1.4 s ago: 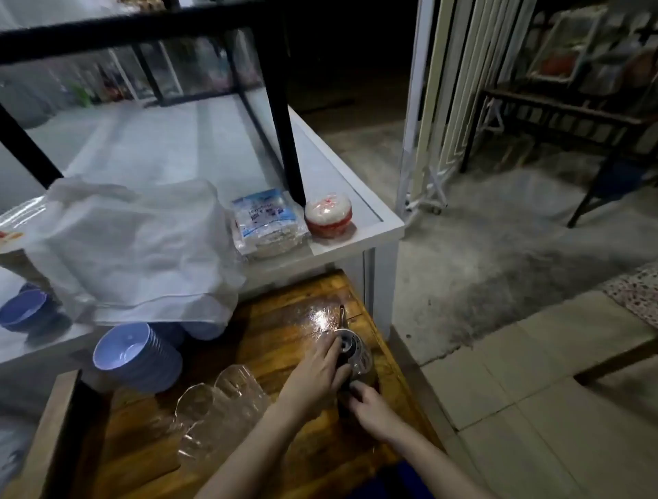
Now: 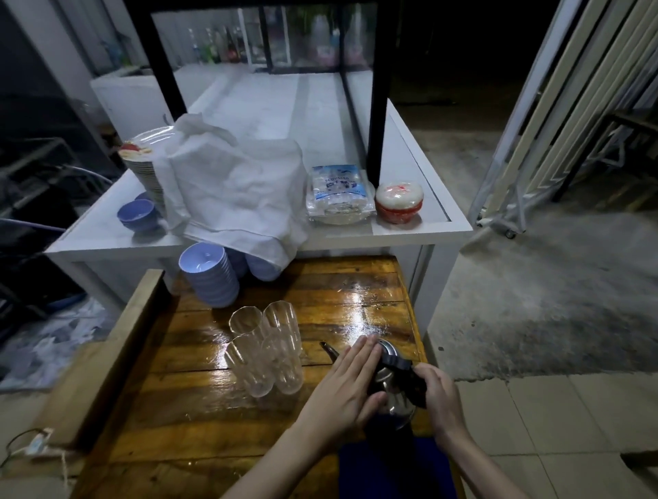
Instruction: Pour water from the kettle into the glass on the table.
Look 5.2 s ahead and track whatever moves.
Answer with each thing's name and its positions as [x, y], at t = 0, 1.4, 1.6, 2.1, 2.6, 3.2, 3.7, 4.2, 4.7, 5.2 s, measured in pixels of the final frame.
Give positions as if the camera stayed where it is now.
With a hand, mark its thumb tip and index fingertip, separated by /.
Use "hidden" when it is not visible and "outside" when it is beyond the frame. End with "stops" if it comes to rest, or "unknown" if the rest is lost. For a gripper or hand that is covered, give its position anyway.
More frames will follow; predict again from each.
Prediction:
steel kettle with black handle: [389, 389] [366, 348] [364, 347] [363, 347] [368, 344] [369, 342] [371, 342] [365, 365] [330, 365] [312, 368]
left hand: [386, 389]/[380, 340] [346, 355]/[326, 312] [344, 354]/[324, 311] [343, 354]/[322, 311] [345, 353]/[323, 310] [347, 351]/[325, 309] [347, 351]/[327, 309] [351, 356]/[344, 309] [306, 361]/[302, 310] [284, 372]/[275, 318]
right hand: [416, 367]/[408, 385] [371, 304]/[374, 330] [368, 302]/[370, 328] [366, 301]/[370, 328] [367, 300]/[374, 324] [367, 296]/[372, 321] [370, 297]/[374, 322] [391, 318]/[380, 345] [352, 315]/[347, 345] [327, 317]/[330, 346]

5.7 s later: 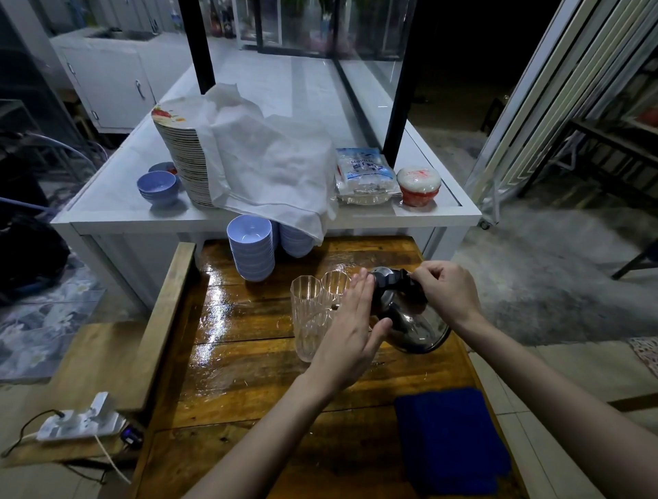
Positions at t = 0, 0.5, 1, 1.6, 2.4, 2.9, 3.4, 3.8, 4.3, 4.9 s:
steel kettle with black handle: [410, 312] [406, 305] [408, 304] [409, 299] [416, 307] [424, 280] [422, 274] [419, 268] [416, 265] [410, 261]
left hand: [390, 317]/[371, 274] [385, 316]/[364, 272] [386, 315]/[365, 272] [386, 314]/[365, 270] [402, 298]/[391, 260] [409, 272]/[395, 236] [403, 273]/[381, 239] [399, 269]/[377, 237] [395, 266]/[374, 235] [388, 265]/[367, 235]
right hand: [414, 268]/[414, 291] [407, 263]/[410, 285] [407, 262]/[408, 283] [404, 257]/[406, 276] [433, 264]/[430, 285] [436, 240]/[434, 262] [423, 232]/[423, 252] [414, 226]/[416, 246] [412, 222]/[416, 242] [402, 219]/[404, 238]

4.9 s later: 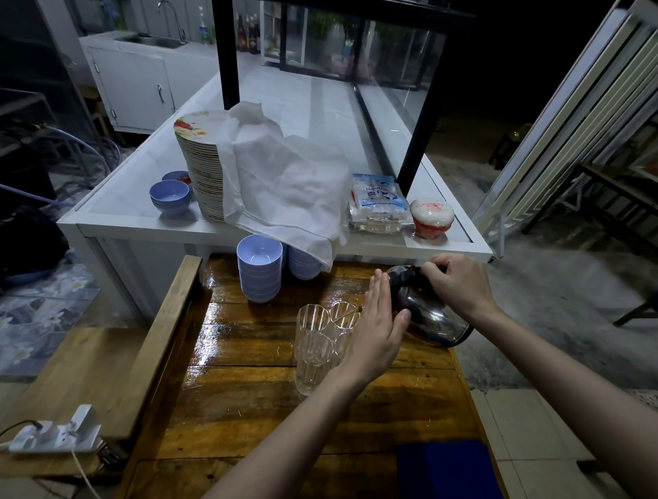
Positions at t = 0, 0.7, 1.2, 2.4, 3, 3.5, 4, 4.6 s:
steel kettle with black handle: [429, 307] [428, 307] [437, 324] [394, 300] [390, 290] [380, 289] [375, 288] [369, 283]
left hand: [405, 309]/[384, 274] [405, 309]/[385, 274] [416, 306]/[405, 272] [364, 306]/[348, 271] [368, 302]/[343, 267] [362, 306]/[333, 272] [360, 310]/[327, 275] [351, 307]/[319, 275]
right hand: [424, 263]/[423, 281] [426, 263]/[433, 283] [454, 277]/[454, 302] [385, 254]/[387, 270] [374, 248]/[385, 265] [359, 249]/[373, 265] [354, 252]/[369, 267] [345, 249]/[362, 260]

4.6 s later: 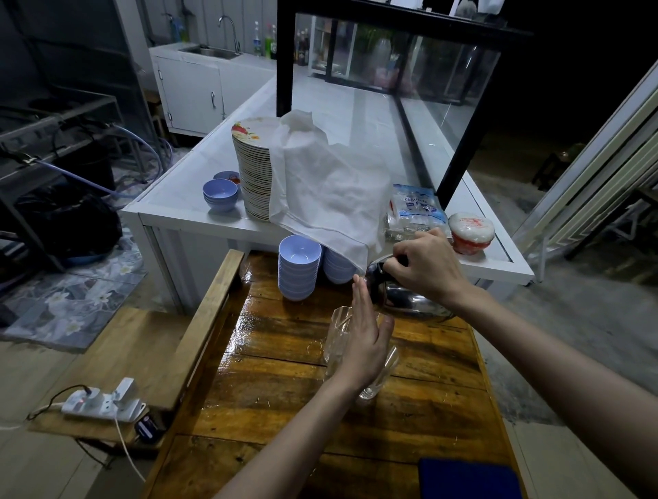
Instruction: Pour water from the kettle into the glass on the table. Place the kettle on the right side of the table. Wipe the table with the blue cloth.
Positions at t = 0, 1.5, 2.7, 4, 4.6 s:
steel kettle with black handle: [409, 289] [445, 317] [445, 350] stops
blue cloth: [469, 480] [469, 480] [469, 480] outside [427, 447]
left hand: [390, 311]/[360, 277] [434, 310]/[426, 272] [470, 352]/[468, 322] [256, 470]/[247, 439] [257, 463]/[243, 434]
right hand: [389, 254]/[403, 266] [465, 279]/[466, 298] [484, 351]/[474, 356] outside/[392, 466] [406, 436]/[414, 406]

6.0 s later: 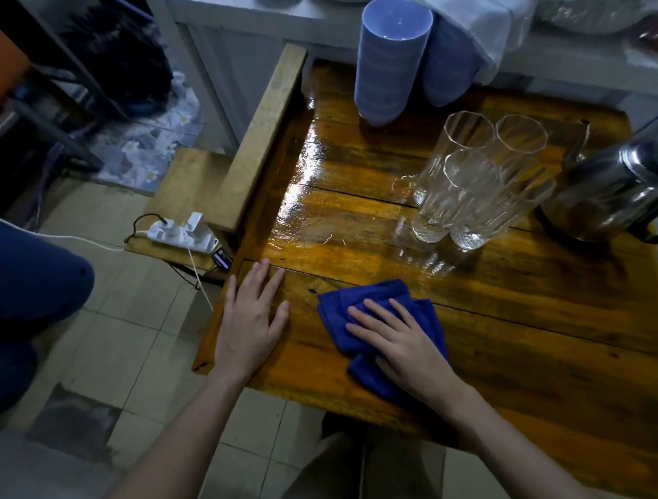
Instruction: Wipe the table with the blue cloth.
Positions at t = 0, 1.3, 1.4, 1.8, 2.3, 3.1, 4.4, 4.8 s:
blue cloth: [382, 340] [344, 184] [342, 179] [314, 225] [359, 198] [355, 288] [300, 220] [353, 246]
left hand: [286, 299]/[279, 267] [268, 269]/[259, 246] [268, 268]/[259, 245] [266, 270]/[257, 246] [267, 270]/[257, 247] [263, 270]/[257, 246] [256, 271]/[254, 247] [257, 271]/[254, 248]
right hand: [373, 353]/[350, 320] [321, 193]/[329, 168] [320, 185]/[327, 160] [290, 245]/[289, 216] [334, 200]/[352, 174] [334, 312]/[334, 272] [275, 236]/[276, 210] [332, 256]/[340, 228]

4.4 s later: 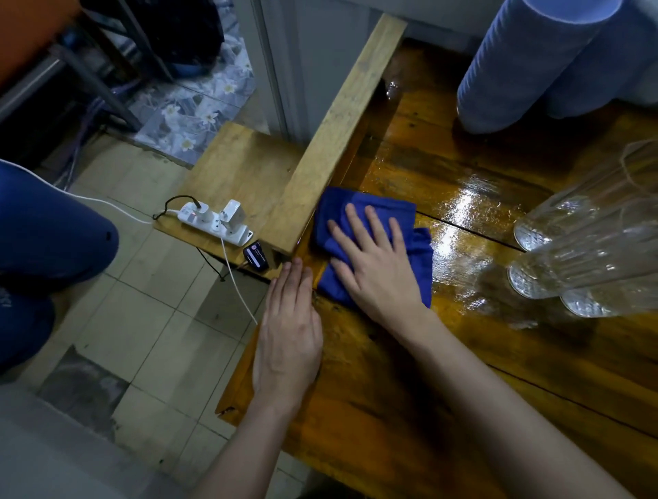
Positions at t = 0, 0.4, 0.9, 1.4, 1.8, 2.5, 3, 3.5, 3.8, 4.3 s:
blue cloth: [374, 250] [446, 302] [413, 380] [408, 347] [573, 465] [503, 472] [592, 433] outside [589, 447] [451, 355]
left hand: [307, 302]/[306, 268] [308, 302]/[306, 270] [307, 303]/[306, 271] [304, 303]/[306, 271] [305, 304]/[306, 272] [423, 374]/[421, 332] [424, 374]/[417, 324] [371, 330]/[361, 286] [340, 303]/[332, 264] [311, 294]/[324, 258]
right hand: [334, 259]/[337, 224] [403, 297]/[414, 260] [392, 398]/[391, 343] [364, 357]/[374, 308] [522, 466]/[527, 406] [482, 497]/[482, 430] [540, 406]/[566, 367] [632, 479]/[642, 428] [528, 441]/[540, 389] [408, 366]/[416, 316]

